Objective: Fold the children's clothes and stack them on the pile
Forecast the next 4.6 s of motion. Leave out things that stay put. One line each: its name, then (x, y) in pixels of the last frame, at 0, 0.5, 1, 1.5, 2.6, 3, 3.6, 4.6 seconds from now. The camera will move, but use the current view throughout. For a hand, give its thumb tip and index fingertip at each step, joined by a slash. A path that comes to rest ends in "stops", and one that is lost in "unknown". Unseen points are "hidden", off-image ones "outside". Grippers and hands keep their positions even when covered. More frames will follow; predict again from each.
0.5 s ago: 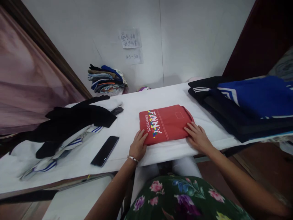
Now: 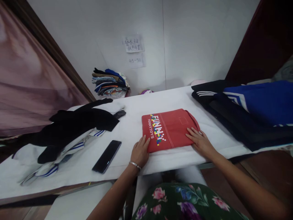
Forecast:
red printed sweatshirt: (169, 130) (169, 130) (169, 130) (169, 130) (170, 130) (169, 129) (166, 120) (168, 128)
left hand: (145, 151)/(149, 139) (162, 129)/(155, 121) (161, 129)/(154, 122) (140, 136)/(146, 126) (145, 137)/(151, 130) (145, 137)/(151, 129) (145, 124)/(147, 118) (147, 117)/(148, 122)
right hand: (194, 142)/(185, 135) (172, 130)/(171, 121) (177, 127)/(176, 119) (200, 132)/(194, 123) (200, 133)/(192, 126) (198, 132)/(191, 128) (192, 113)/(190, 113) (180, 109)/(180, 107)

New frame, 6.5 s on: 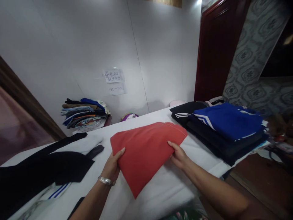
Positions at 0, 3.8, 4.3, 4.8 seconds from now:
white hoodie with black sleeves: (39, 171) (39, 171) (21, 191) (22, 190)
left hand: (127, 148)/(126, 145) (92, 169)/(93, 166) (36, 184)/(13, 181) outside
right hand: (168, 142)/(166, 141) (153, 176)/(148, 174) unknown

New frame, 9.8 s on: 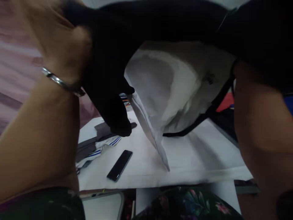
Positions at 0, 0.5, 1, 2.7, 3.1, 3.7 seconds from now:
white hoodie with black sleeves: hidden hidden (169, 136) (172, 142) (172, 142) (170, 145)

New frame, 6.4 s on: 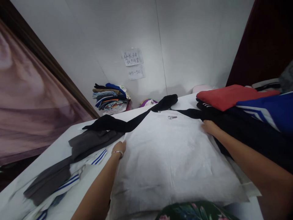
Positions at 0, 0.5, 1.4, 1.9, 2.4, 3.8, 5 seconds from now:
white hoodie with black sleeves: (167, 153) (166, 147) (168, 147) (169, 150) (169, 150) (169, 151) (168, 161)
left hand: (125, 140)/(123, 145) (135, 132)/(133, 132) (135, 133)/(133, 133) (136, 133)/(134, 132) (137, 153)/(137, 148) outside/(132, 192) (120, 200)/(125, 183)
right hand: (202, 125)/(202, 126) (183, 109)/(186, 111) (181, 112)/(180, 108) (181, 132)/(180, 128) (224, 174)/(217, 161) (246, 189)/(233, 177) (240, 184)/(225, 174)

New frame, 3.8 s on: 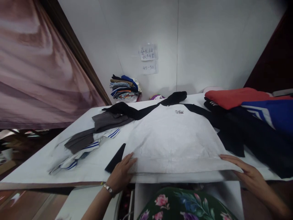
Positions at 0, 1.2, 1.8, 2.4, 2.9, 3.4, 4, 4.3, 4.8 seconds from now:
white hoodie with black sleeves: (170, 136) (168, 142) (170, 141) stops
left hand: (125, 175)/(137, 159) (129, 160)/(133, 152) (148, 131)/(143, 126) (142, 117)/(138, 115) (141, 116)/(136, 114) (147, 121)/(143, 118) (147, 121)/(142, 118) (147, 121)/(143, 118) (152, 119)/(150, 117)
right hand: (230, 168)/(222, 160) (225, 163)/(215, 156) (193, 129)/(194, 125) (193, 131)/(195, 125) (192, 129)/(194, 124) (201, 128)/(199, 125) (232, 143)/(236, 138) (232, 141)/(232, 136) (214, 129)/(212, 122)

